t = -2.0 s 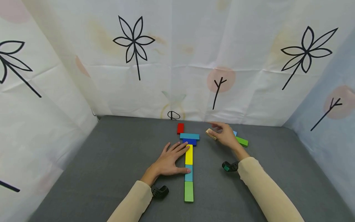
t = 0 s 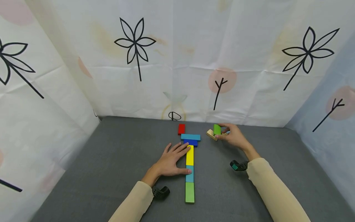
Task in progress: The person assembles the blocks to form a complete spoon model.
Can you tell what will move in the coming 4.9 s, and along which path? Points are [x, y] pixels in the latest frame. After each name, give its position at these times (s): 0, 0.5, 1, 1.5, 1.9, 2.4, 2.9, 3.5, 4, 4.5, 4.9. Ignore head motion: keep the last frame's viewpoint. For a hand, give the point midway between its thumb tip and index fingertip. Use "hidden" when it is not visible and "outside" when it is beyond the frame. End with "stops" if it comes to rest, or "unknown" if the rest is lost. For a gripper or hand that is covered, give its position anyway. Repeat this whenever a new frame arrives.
small green block: [217, 129] [201, 129] stops
plain wooden block: [212, 134] hidden hidden hidden [212, 134] [212, 130] [194, 129] [191, 131] stops
right hand: [216, 131] [199, 129] [199, 129] [200, 129] [210, 131] [211, 129] [192, 129] [188, 131] [205, 131] [227, 140] [227, 140]

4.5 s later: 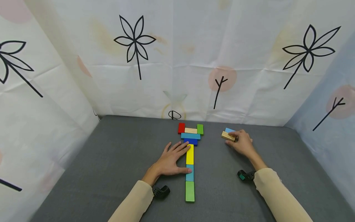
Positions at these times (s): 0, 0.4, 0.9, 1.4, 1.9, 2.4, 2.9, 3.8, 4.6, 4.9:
plain wooden block: [228, 136] [228, 136] [226, 139] [219, 135] [196, 125] [192, 125] stops
right hand: [227, 139] [228, 139] [226, 140] [219, 136] [196, 125] [191, 125] [190, 125] [190, 126] [199, 123] [213, 125]

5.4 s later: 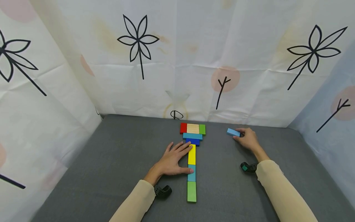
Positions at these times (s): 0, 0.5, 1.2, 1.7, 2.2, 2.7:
light blue block: [234, 133] [214, 123] [196, 121] stops
right hand: [234, 133] [215, 124] [197, 121] stops

